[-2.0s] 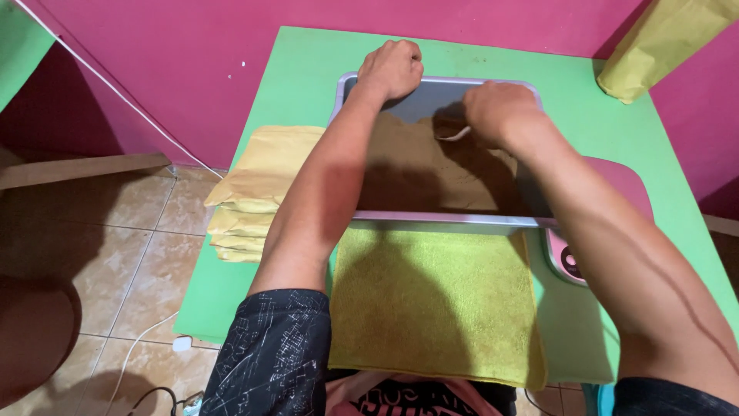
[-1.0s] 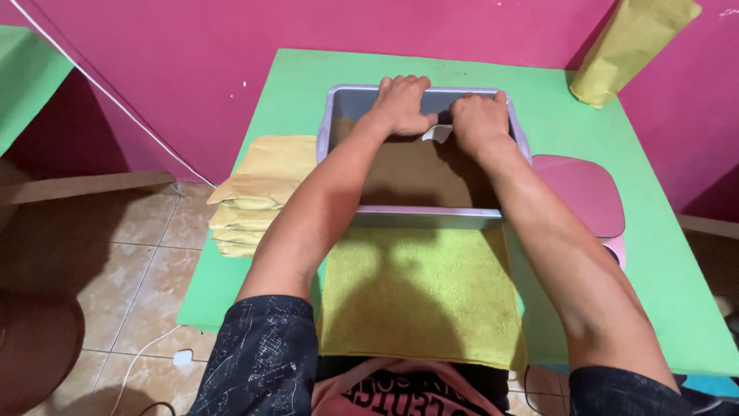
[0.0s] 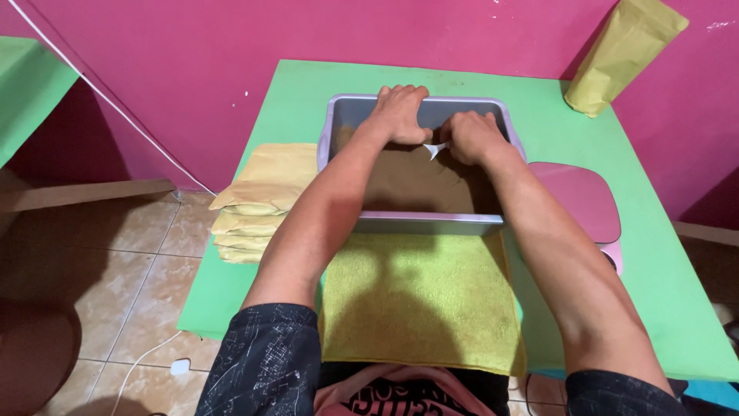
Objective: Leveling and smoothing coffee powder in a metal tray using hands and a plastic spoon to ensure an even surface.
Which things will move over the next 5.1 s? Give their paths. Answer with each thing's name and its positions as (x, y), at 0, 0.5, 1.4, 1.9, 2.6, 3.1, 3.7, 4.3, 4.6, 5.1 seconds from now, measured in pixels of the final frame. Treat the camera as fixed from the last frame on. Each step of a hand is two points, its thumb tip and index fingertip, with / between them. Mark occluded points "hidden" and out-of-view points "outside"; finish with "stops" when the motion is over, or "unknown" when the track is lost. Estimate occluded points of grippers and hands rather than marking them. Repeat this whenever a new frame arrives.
white plastic spoon: (438, 148) (439, 148) (430, 153) (425, 150) (416, 147) (430, 136) (427, 150) (423, 154) (422, 155) (432, 145)
left hand: (431, 134)/(425, 100) (430, 134)/(425, 98) (410, 94)/(403, 100) stops
right hand: (454, 147)/(443, 146) (452, 146)/(440, 145) (437, 153)/(429, 155) (433, 152)/(428, 151) (431, 143)/(429, 147) (444, 136)/(441, 137) (435, 152)/(434, 155) (426, 157)/(429, 154) (438, 154)/(432, 162) (446, 144)/(436, 145)

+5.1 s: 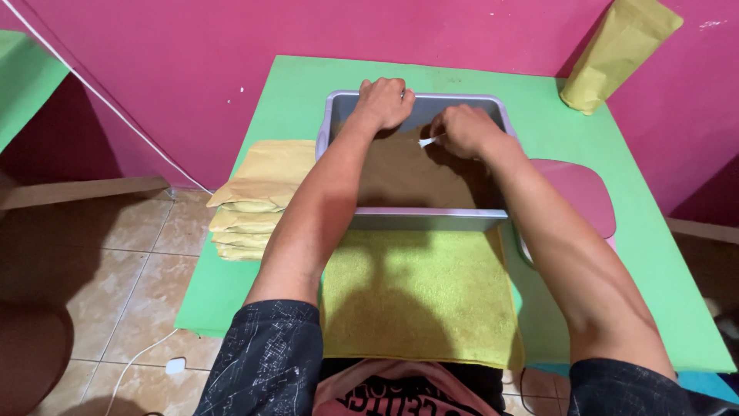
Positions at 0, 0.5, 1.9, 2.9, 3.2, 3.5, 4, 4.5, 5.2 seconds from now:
white plastic spoon: (428, 141) (447, 139) stops
pink digital kitchen scale: (575, 210) (575, 210) (575, 210) (575, 210) (575, 210) (575, 210) (575, 210) (574, 230) (573, 226)
right hand: (443, 140)/(433, 141) (634, 141)/(611, 144) (607, 167)/(628, 178) (620, 176)/(625, 182) (591, 166)/(597, 163) (563, 158)/(577, 158) (558, 145)/(580, 141) (554, 153)/(549, 163) (601, 149)/(575, 146)

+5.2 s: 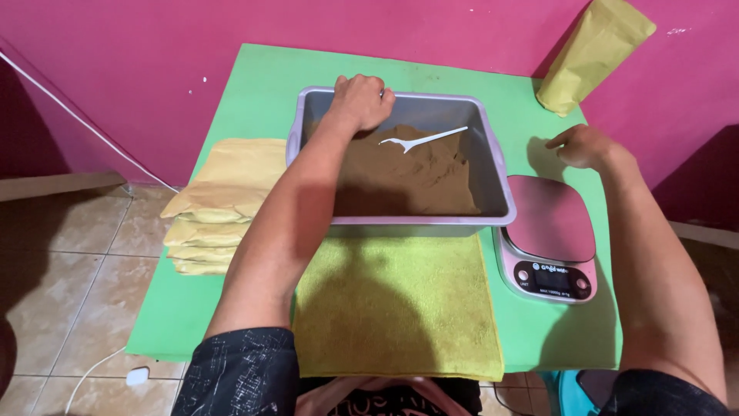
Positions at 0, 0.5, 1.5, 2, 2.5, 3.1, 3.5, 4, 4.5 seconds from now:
white plastic spoon: (423, 140) (423, 140) (410, 143) (412, 141) (406, 133) (405, 117) (399, 119) (407, 120) (405, 116)
right hand: (572, 150)/(547, 147) (545, 147)/(558, 150) (421, 146)/(426, 137) (439, 137)/(428, 143) (429, 136)/(421, 139) (435, 122)/(430, 123) (422, 123)/(420, 120) (429, 122)/(428, 122) (427, 120)/(425, 117)

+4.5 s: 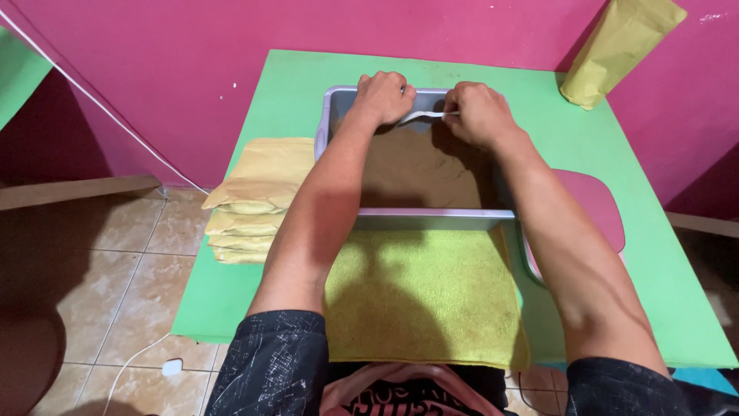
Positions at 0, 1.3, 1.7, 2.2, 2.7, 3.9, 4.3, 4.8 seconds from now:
white plastic spoon: (430, 114) (426, 129) (428, 128) (446, 127) (470, 138) (393, 122) (378, 133) (372, 137)
left hand: (409, 85)/(398, 102) (409, 86)/(398, 103) (407, 85)/(397, 102) (408, 86)/(399, 102) (412, 90)/(403, 99) (388, 45)/(384, 77) (378, 35)/(399, 64) (376, 34)/(398, 59)
right hand: (453, 118)/(450, 115) (450, 135)/(447, 135) (456, 124)/(451, 133) (487, 128)/(477, 131) (485, 130)/(488, 131) (399, 128)/(414, 137) (402, 137)/(406, 142) (395, 138)/(385, 143)

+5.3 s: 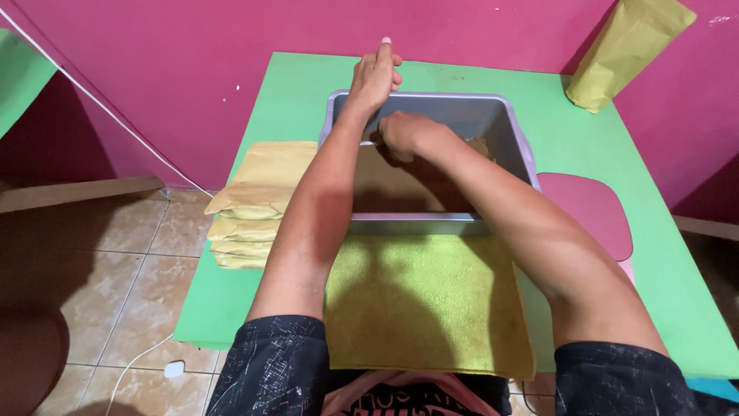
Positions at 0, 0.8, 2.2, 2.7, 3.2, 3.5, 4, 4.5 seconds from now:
white plastic spoon: (368, 143) (416, 131) (462, 135) (455, 137) (441, 140) (439, 132) (426, 135) (425, 137)
left hand: (386, 39)/(403, 65) (404, 68)/(388, 87) unknown
right hand: (387, 151)/(395, 154) (431, 145)/(436, 140) (479, 122)/(474, 125) (475, 124)/(475, 130) (461, 129)/(452, 131) (457, 130)/(454, 116) (430, 140)/(431, 137) (442, 130)/(437, 135)

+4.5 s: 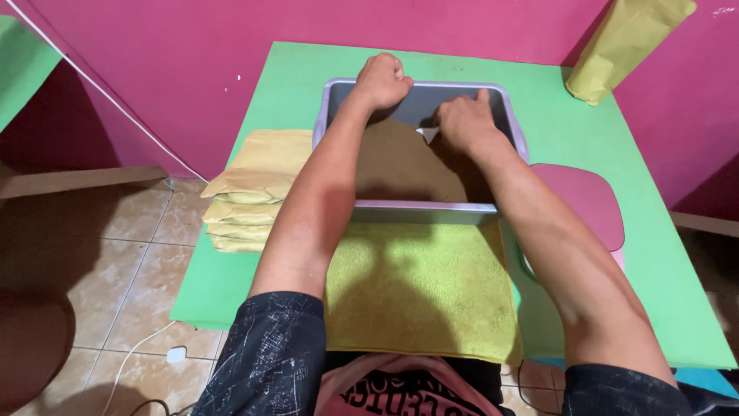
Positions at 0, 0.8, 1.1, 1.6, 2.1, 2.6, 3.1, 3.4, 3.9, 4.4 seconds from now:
white plastic spoon: (428, 133) (388, 140) (390, 149) (422, 125) (418, 120) (434, 108) (428, 122) (423, 124) (425, 118) (421, 122)
left hand: (407, 81)/(392, 85) (405, 65)/(404, 58) (406, 65)/(404, 58) (406, 65)/(404, 58) (406, 66)/(406, 58) (409, 76)/(407, 68) stops
right hand: (446, 126)/(441, 130) (409, 124)/(400, 128) (412, 134)/(399, 139) (441, 123)/(435, 126) (446, 114)/(449, 122) (463, 113)/(451, 107) (454, 126)/(450, 125) (451, 130)/(445, 135) (450, 121)/(449, 128) (443, 125)/(445, 130)

